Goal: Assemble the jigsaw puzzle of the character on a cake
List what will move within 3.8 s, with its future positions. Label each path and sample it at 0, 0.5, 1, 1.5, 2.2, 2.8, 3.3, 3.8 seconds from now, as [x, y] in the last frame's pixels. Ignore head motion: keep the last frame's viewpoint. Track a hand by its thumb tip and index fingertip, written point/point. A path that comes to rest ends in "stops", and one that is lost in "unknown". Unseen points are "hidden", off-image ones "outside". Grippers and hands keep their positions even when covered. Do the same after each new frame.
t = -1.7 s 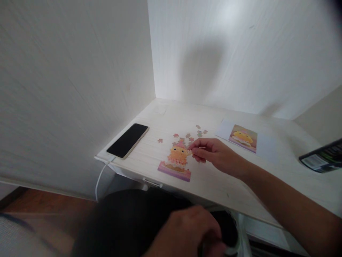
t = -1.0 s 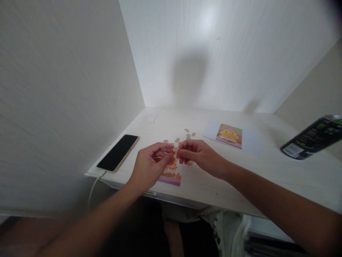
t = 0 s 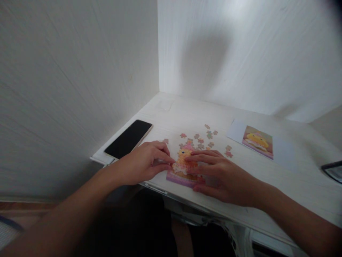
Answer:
left hand: [170, 166]/[175, 170] [171, 169]/[175, 173] [170, 157]/[175, 156] [171, 153]/[174, 149] [178, 158]/[181, 154] [173, 151]/[178, 147] [171, 152]/[176, 149] [169, 151]/[173, 146]
right hand: [196, 190]/[185, 175] [196, 190]/[185, 175] [202, 171]/[193, 162] [234, 125]/[231, 132] [225, 130]/[222, 135] [247, 131]/[253, 149] unknown

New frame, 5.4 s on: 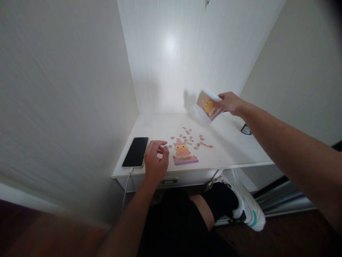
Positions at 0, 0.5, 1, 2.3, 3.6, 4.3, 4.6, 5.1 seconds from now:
white reference sheet with cake character picture: [209, 106] [182, 126] [171, 133] [176, 128] stops
left hand: [166, 146]/[168, 145] [171, 142]/[164, 137] [163, 138]/[157, 138] [206, 195]/[207, 191] [206, 200]/[204, 195] [211, 204]/[204, 195] stops
right hand: [213, 105]/[213, 104] [191, 128]/[189, 122] [189, 128]/[185, 127] [190, 124]/[189, 126] stops

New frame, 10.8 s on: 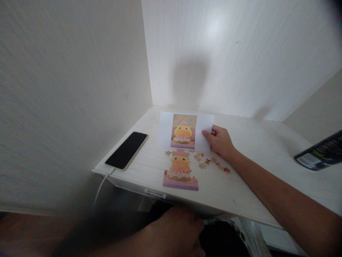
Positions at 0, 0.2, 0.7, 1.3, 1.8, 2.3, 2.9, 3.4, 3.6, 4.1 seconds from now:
left hand: outside/[199, 233] outside/[200, 233] outside/[200, 233] [217, 252]/[210, 242] [211, 230]/[217, 229] [210, 230]/[218, 230] [209, 229]/[215, 218] [208, 229]/[214, 218] [207, 227]/[212, 216] [206, 228]/[211, 217]

